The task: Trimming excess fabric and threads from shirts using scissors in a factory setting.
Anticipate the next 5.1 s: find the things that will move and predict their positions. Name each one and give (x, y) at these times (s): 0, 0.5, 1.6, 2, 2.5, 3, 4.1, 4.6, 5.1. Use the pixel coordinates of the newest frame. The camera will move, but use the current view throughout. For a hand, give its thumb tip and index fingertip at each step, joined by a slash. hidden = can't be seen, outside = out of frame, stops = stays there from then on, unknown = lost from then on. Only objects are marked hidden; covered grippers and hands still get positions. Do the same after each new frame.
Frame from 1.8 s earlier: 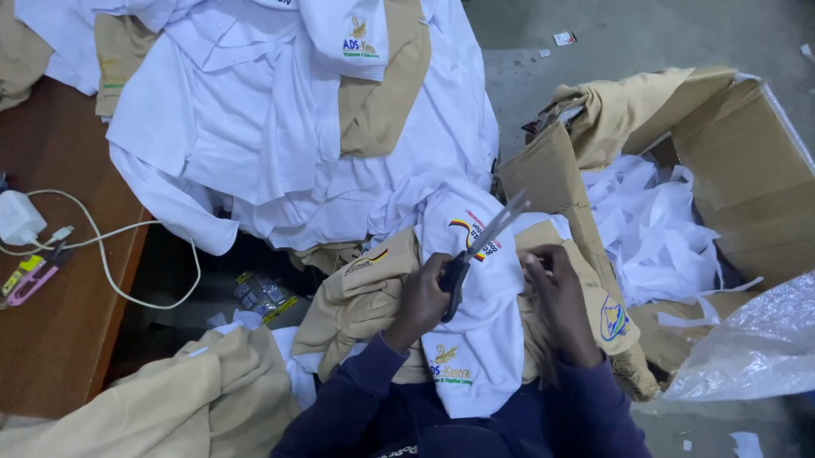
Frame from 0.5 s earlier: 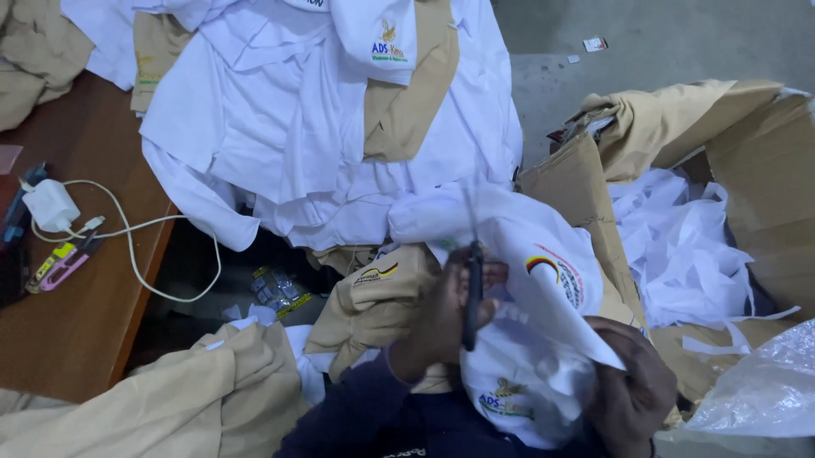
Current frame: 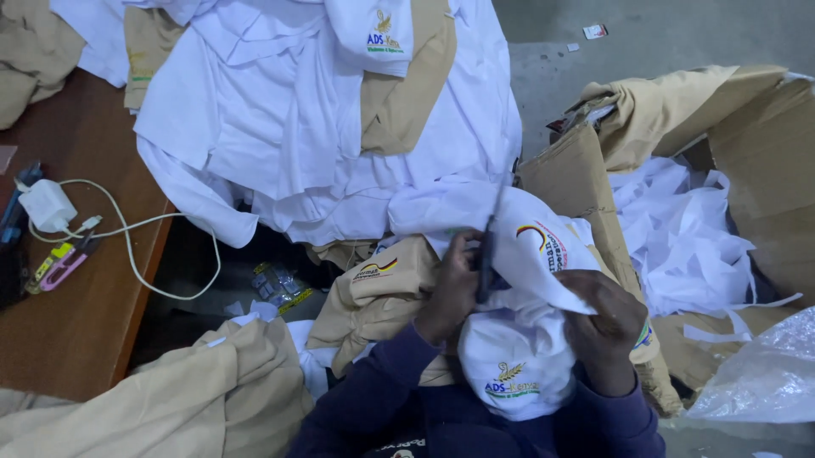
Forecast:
black-handled scissors: (489, 239) (464, 239) (454, 240) (473, 268) (419, 233) (469, 227) (367, 232) (487, 237) (506, 277)
white shirt with embroidered logos: (522, 299) (519, 275) (526, 249) (506, 250) (508, 253) (526, 265) (515, 263) stops
left hand: (502, 271)/(483, 235) (467, 307)/(471, 259) (471, 271)/(448, 242) (474, 327)/(465, 285) (438, 268)/(431, 256) (498, 280)/(463, 229) (426, 257)/(402, 240) (494, 291)/(484, 259) (512, 334)/(504, 292)
right hand: (558, 292)/(559, 288) (570, 191)/(580, 173) (487, 277)/(490, 272) (495, 241)/(496, 240) (536, 306)/(529, 309) (561, 326)/(546, 334) (450, 352)/(459, 353) (498, 321)/(494, 319) (505, 328)/(496, 338)

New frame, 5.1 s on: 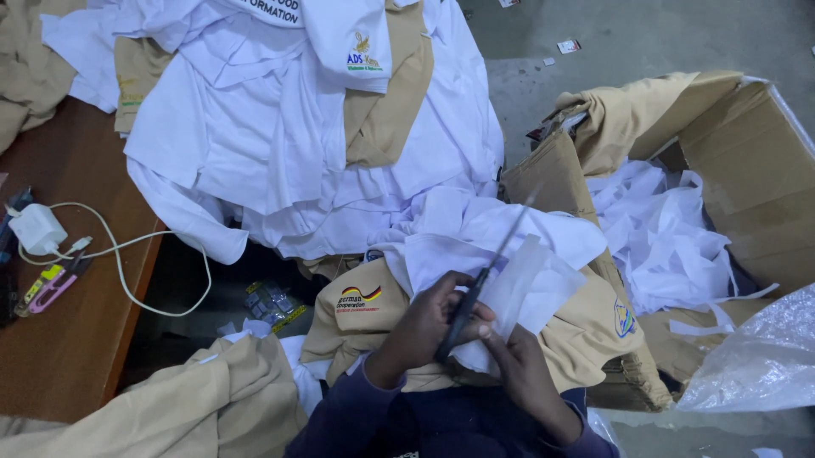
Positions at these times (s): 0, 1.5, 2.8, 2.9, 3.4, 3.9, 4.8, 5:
black-handled scissors: (481, 277) (459, 363) (478, 224) (489, 233) (409, 212) (449, 351) (449, 323) (465, 352)
white backing fabric offcut: hidden (538, 320) (679, 251) (681, 236) hidden hidden hidden hidden
left hand: (489, 332)/(480, 292) (447, 406)/(453, 387) (486, 267)/(461, 220) (490, 269)/(481, 231) (455, 236)/(433, 222) (479, 328)/(473, 317) (453, 353)/(459, 332) (442, 405)/(453, 383)
right hand: (486, 328)/(479, 339) (511, 341)/(497, 335) (666, 271)/(681, 260) (709, 247)/(692, 264) (467, 326)/(474, 306) (532, 221)/(544, 233) (521, 263)/(517, 250) (522, 290)/(539, 268)

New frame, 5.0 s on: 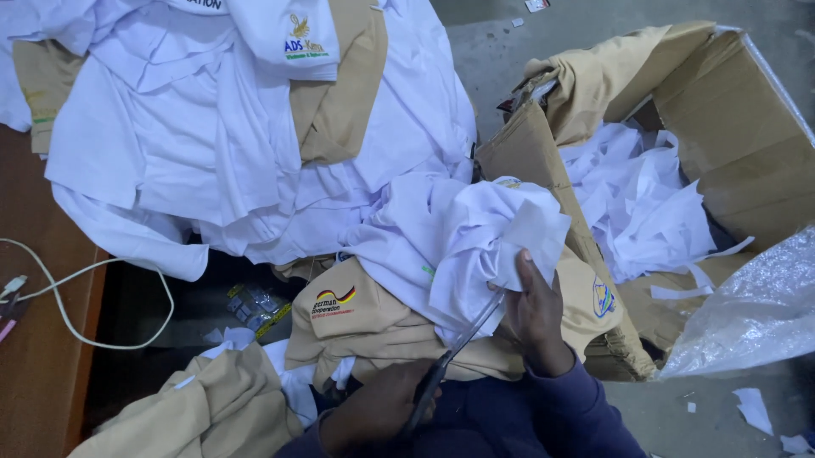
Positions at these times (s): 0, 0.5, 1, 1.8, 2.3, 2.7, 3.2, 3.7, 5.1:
black-handled scissors: (450, 354) (456, 334) (463, 327) (418, 335) (437, 339) (452, 330) (461, 328) (459, 335) (410, 361)
white backing fabric strip: hidden hidden (529, 303) (532, 293) (537, 316) (529, 332) (508, 349) (506, 353) (617, 300)
left hand: (430, 412)/(439, 387) (447, 377)/(449, 335) (460, 363)/(455, 342) (412, 356)/(397, 341) (416, 366)/(407, 359) (445, 356)/(430, 340) (455, 353)/(444, 338) (442, 370)/(445, 354) (386, 402)/(392, 378)
right hand: (506, 278)/(522, 256) (509, 298)/(514, 279) (497, 316)/(508, 284) (526, 286)/(523, 278) (517, 318)/(514, 298) (510, 332)/(509, 311) (493, 347)/(494, 323) (494, 353)/(490, 331) (584, 298)/(630, 260)

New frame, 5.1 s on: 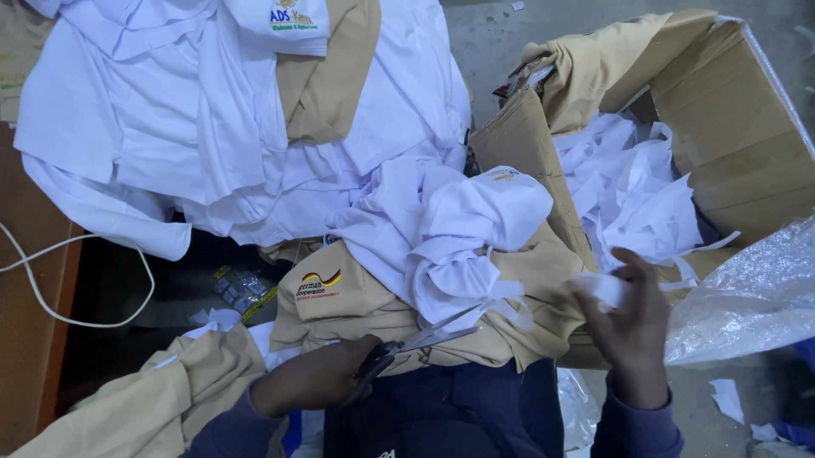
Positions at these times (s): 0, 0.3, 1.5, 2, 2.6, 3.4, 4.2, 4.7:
black-handled scissors: (395, 347) (407, 351) (403, 298) (413, 333) (425, 350) (424, 314) (437, 330) (447, 314)
white backing fabric strip: (604, 290) (512, 313) (502, 351) (515, 258) (544, 261) (526, 278) (528, 271) (516, 285)
left hand: (369, 387)/(376, 364) (384, 399)/(395, 375) (413, 344)/(411, 326) (409, 375)/(408, 358) (414, 400)/(420, 362) (436, 343)/(438, 317) (428, 380)/(439, 344) (440, 355)/(446, 330)
right hand: (571, 287)/(618, 251) (500, 296)/(505, 294) (499, 330)/(496, 331) (488, 246)/(485, 246) (521, 243)/(514, 245) (519, 246)/(510, 264) (513, 243)/(512, 259) (498, 271)/(508, 281)

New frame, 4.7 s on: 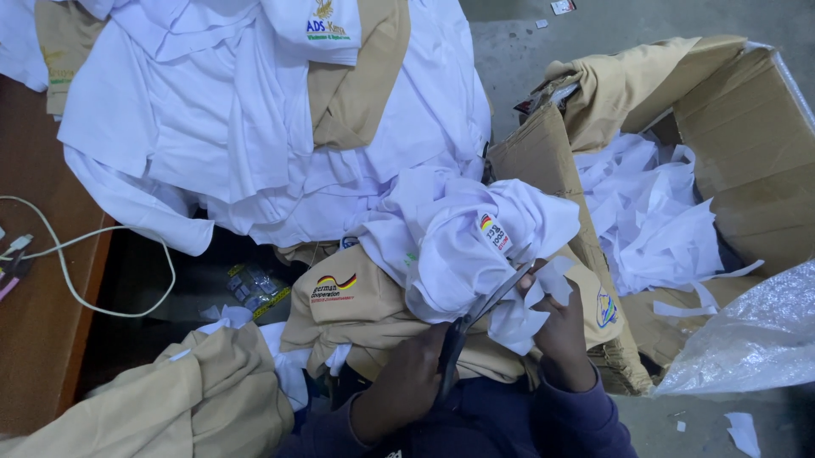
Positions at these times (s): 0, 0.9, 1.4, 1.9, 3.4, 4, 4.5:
black-handled scissors: (463, 323) (401, 293) (380, 246) (430, 273) (434, 331) (414, 286) (397, 282)
white shirt with embroidered logos: (469, 239) (464, 238) (482, 240) (470, 259) (422, 274) (441, 274) (443, 293)
white backing fabric strip: (535, 299) (612, 273) hidden hidden hidden hidden hidden
left hand: (454, 364)/(461, 339) (418, 325)/(410, 313) (420, 282)/(396, 245) (460, 318)/(433, 270) (438, 385)/(441, 332) (436, 337)/(425, 302) (425, 335)/(422, 304)
right hand: (517, 284)/(527, 294) (635, 264)/(623, 249) (562, 215)/(567, 203) (446, 356)/(443, 351) (475, 341)/(469, 324) (470, 371)/(461, 328) (461, 378)/(474, 368)

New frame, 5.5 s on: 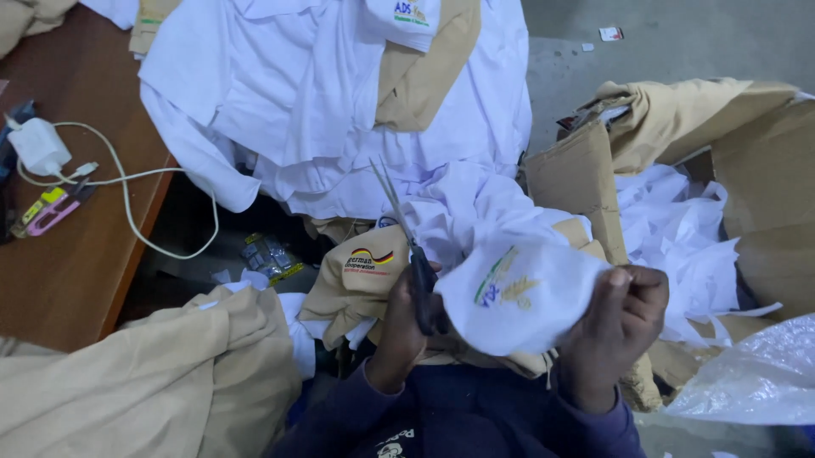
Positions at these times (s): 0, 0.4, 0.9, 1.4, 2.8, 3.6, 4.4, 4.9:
black-handled scissors: (414, 252) (440, 265) (489, 329) (448, 327) (468, 381) (469, 337) (473, 251) (515, 276)
white shirt with embroidered logos: (497, 254) (501, 260) (488, 248) (503, 272) (498, 265) (482, 248) (500, 264) (508, 267)
white backing fabric offcut: hidden hidden hidden hidden (555, 370) (490, 370) hidden hidden
left hand: (436, 286)/(436, 270) (472, 314)/(459, 284) (464, 335)/(460, 303) (460, 373)/(454, 325) (451, 412)/(464, 373) (460, 389)/(462, 361) (492, 293)/(461, 250) (513, 337)/(509, 259)
right hand: (625, 271)/(614, 285) (590, 293)/(600, 299) (506, 315)/(489, 313) (558, 337)/(542, 329) (544, 374)/(566, 338) (495, 376)/(497, 359) (521, 310)/(526, 278) (564, 339)/(546, 321)

